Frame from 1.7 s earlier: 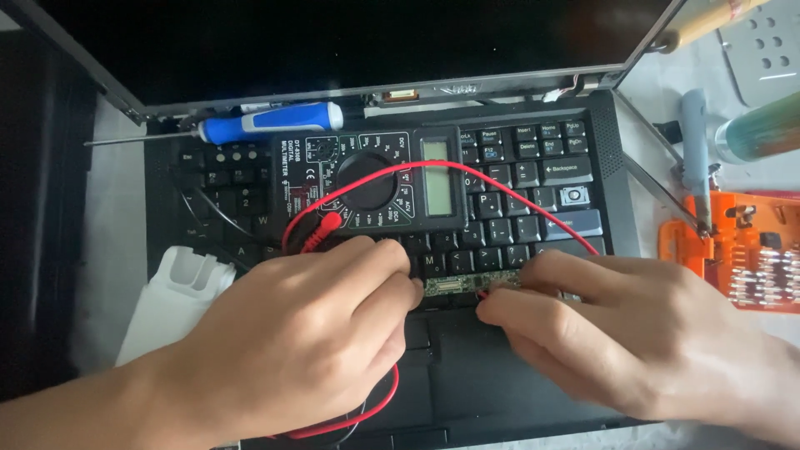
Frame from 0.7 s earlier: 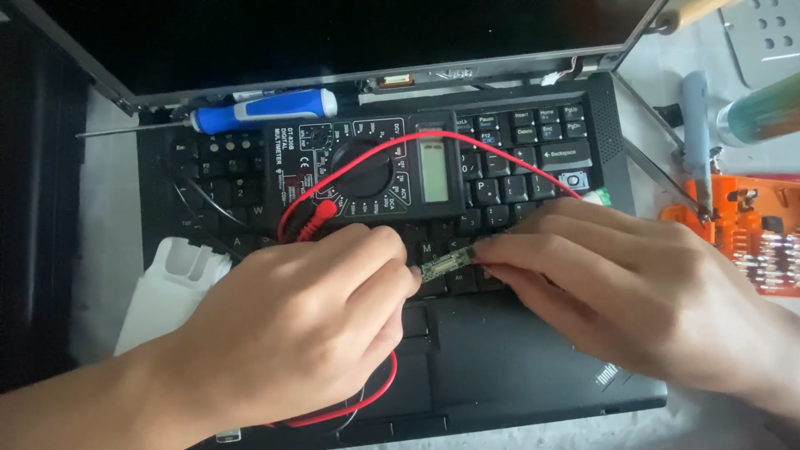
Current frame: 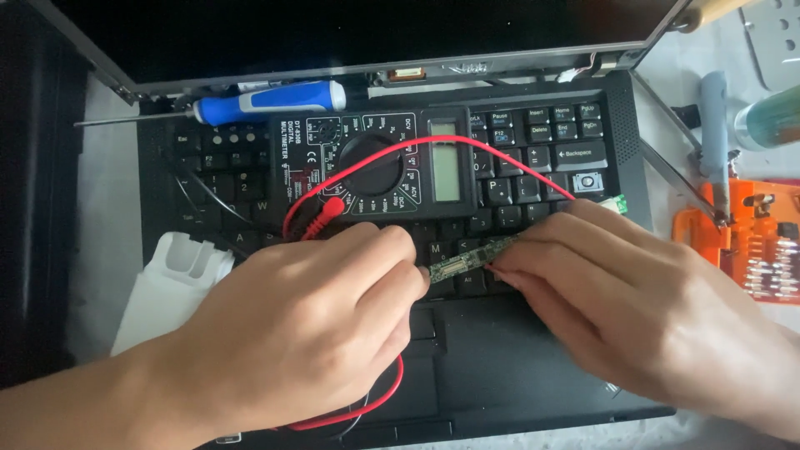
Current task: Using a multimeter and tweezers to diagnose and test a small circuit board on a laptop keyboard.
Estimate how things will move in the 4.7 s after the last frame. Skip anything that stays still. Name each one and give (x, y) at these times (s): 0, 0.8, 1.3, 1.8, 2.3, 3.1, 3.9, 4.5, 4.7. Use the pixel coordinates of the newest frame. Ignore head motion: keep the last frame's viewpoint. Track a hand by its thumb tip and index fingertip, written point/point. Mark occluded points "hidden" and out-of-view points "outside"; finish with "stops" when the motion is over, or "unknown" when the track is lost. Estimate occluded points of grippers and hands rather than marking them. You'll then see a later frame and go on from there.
narrow green circuit board: (504, 245) (511, 234) (514, 232) (516, 227) (516, 224) (514, 222) (514, 223) (509, 216) (508, 216)
right hand: (512, 282)/(502, 266) (504, 271)/(501, 260) (503, 268)/(502, 260) (506, 270)/(504, 263) (522, 275)/(510, 267) (513, 268)/(508, 263) (508, 275)/(508, 272) (513, 264)/(505, 258) (527, 263)/(510, 263)

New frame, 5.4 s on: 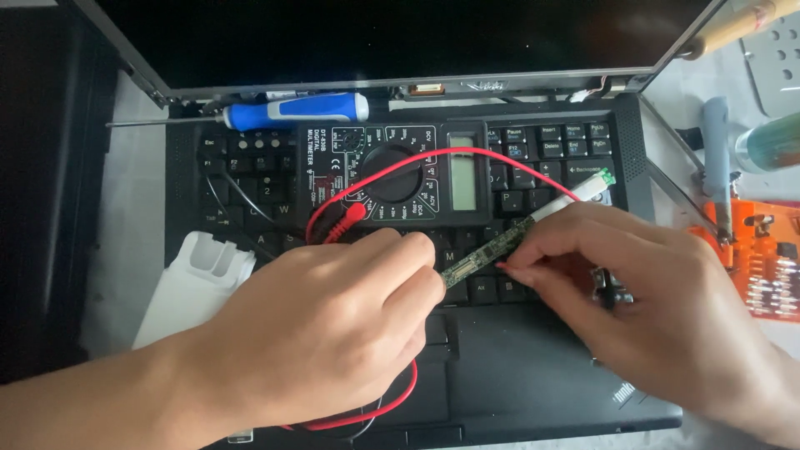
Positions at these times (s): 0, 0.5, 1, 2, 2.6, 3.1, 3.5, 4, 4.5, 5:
narrow green circuit board: (524, 228) (525, 227) (524, 225) (520, 223) (519, 223) (513, 224) (516, 222) (483, 253) (502, 290) (514, 291)
red multimeter test lead: (452, 150) (454, 149) (453, 149) (452, 144) (453, 144) (452, 133) (453, 132) (452, 134) (451, 149) (453, 143)
right hand: (526, 268)/(520, 269) (529, 273)/(513, 270) (527, 271)/(513, 265) (517, 271)/(506, 266) (514, 273)/(497, 253) (513, 265)/(498, 251) (521, 268)/(495, 254) (511, 271)/(495, 252) (529, 287)/(505, 280) (533, 280)/(504, 275)

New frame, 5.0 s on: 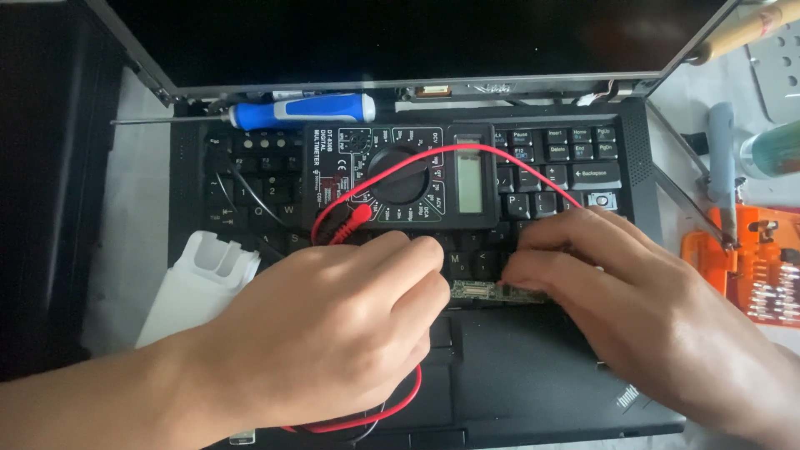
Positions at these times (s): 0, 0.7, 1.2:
red multimeter test lead: (459, 146) (458, 134) (457, 128)
right hand: (538, 285)/(509, 279) (549, 273)/(503, 273) (550, 262)/(511, 276)

